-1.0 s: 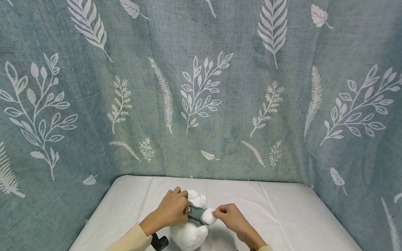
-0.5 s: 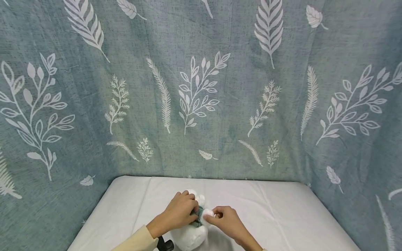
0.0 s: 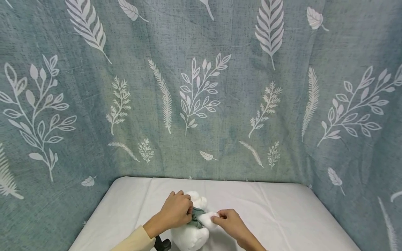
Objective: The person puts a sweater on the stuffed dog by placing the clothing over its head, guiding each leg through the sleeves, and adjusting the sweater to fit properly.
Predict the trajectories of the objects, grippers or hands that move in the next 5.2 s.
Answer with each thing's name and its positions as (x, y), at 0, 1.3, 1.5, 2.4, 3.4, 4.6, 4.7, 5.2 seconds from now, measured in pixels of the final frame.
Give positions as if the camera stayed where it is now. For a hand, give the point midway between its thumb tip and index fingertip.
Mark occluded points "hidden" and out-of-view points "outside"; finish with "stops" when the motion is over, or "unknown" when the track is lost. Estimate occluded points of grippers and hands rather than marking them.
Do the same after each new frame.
green dog sweater: (197, 215) (199, 208) (198, 207) (197, 205) (195, 209) (198, 213) stops
right hand: (217, 216) (215, 212) (213, 212) (201, 212) (202, 210) (211, 216) (214, 216) (204, 207)

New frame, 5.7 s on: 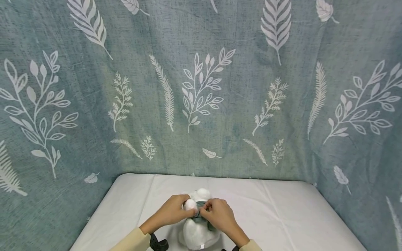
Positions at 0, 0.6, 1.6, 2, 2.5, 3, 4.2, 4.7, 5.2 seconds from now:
white stuffed dog: (198, 224) (197, 223) (196, 221) (194, 221) (191, 221) (194, 215) (200, 208) stops
green dog sweater: (200, 212) (199, 210) (197, 210) (195, 209) (193, 210) (196, 210) (201, 224) (200, 228) (200, 227)
left hand: (199, 207) (194, 206) (191, 198) (188, 198) (189, 207) (193, 206) (199, 206) stops
right hand: (207, 208) (204, 213) (212, 196) (213, 207) (209, 209) (209, 205) (212, 204) stops

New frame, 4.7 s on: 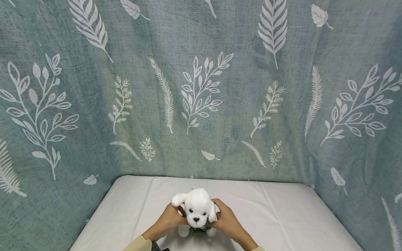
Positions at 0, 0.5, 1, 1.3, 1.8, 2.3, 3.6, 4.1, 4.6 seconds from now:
white stuffed dog: (197, 213) (198, 212) (197, 212) (198, 214) (202, 217) (200, 216) (199, 219) (196, 221) (194, 222)
left hand: (198, 209) (198, 208) (193, 195) (205, 192) (213, 194) (213, 198) (207, 205) (200, 207) (204, 207)
right hand: (210, 208) (211, 208) (216, 213) (217, 213) (220, 214) (221, 214) (222, 213) (216, 214) (216, 218)

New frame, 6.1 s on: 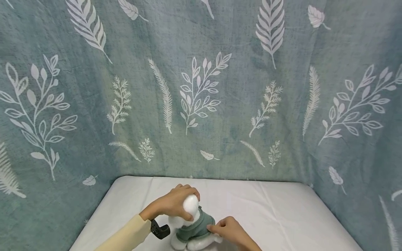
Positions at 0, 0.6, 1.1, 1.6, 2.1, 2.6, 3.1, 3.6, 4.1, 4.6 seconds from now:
left hand: (201, 207) (200, 207) (201, 207) (201, 207) (200, 207) (200, 207) (200, 206) (197, 190) (191, 195) (195, 202)
right hand: (217, 226) (221, 238) (206, 218) (205, 210) (216, 214) (218, 219) (216, 236) (211, 234) (197, 232) (195, 233)

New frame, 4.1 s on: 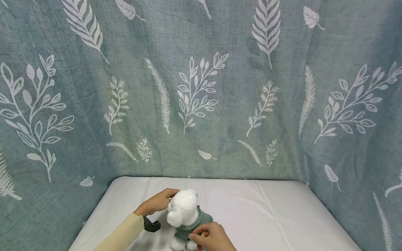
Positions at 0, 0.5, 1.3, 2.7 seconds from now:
white stuffed dog: (187, 218) (189, 219) (193, 215) (205, 209)
green dog sweater: (197, 224) (198, 225) (198, 223) (206, 225)
left hand: (190, 195) (194, 202) (194, 205) (205, 207)
right hand: (196, 232) (194, 232) (201, 225) (219, 209)

